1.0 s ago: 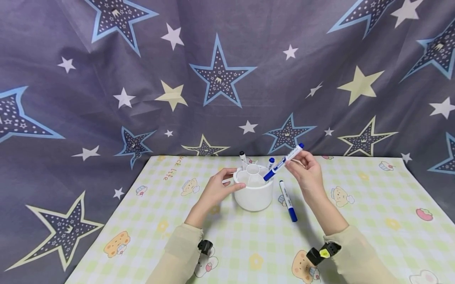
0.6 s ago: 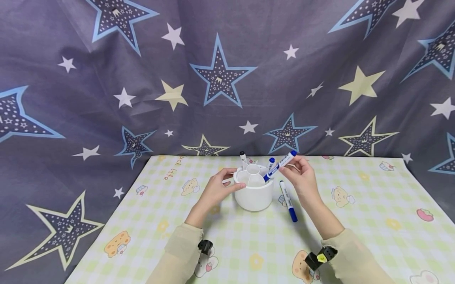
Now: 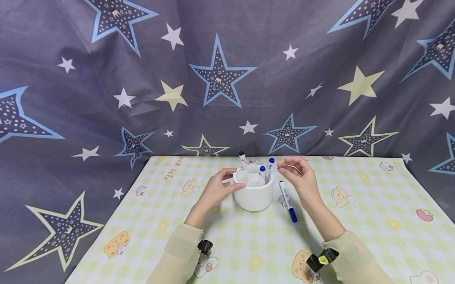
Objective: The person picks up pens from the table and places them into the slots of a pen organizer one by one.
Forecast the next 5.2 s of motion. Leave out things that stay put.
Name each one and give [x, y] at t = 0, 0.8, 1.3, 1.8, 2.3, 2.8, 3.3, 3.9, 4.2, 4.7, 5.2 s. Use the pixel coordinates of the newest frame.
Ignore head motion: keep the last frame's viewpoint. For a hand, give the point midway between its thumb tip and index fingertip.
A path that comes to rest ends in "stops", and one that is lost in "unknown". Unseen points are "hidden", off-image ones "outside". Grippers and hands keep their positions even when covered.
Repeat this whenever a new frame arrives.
white marker with blue cap: [288, 201] [288, 201] [288, 201] [288, 201] [288, 201] [288, 201] [287, 201] [289, 201] [289, 198] [291, 192] [293, 185]
right hand: [276, 165] [285, 163] [287, 167] [286, 173] [282, 181] [279, 188] [278, 191] [279, 191] [280, 188] [283, 182] [286, 175]

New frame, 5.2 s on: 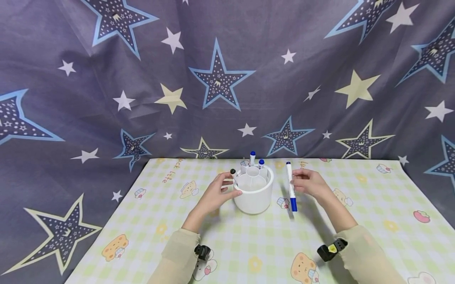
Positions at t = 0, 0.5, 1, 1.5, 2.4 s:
white marker with blue cap: [291, 187] [292, 178] [291, 172] [290, 166] [289, 158]
right hand: [284, 177] [286, 169] [286, 164] [286, 158] [287, 154]

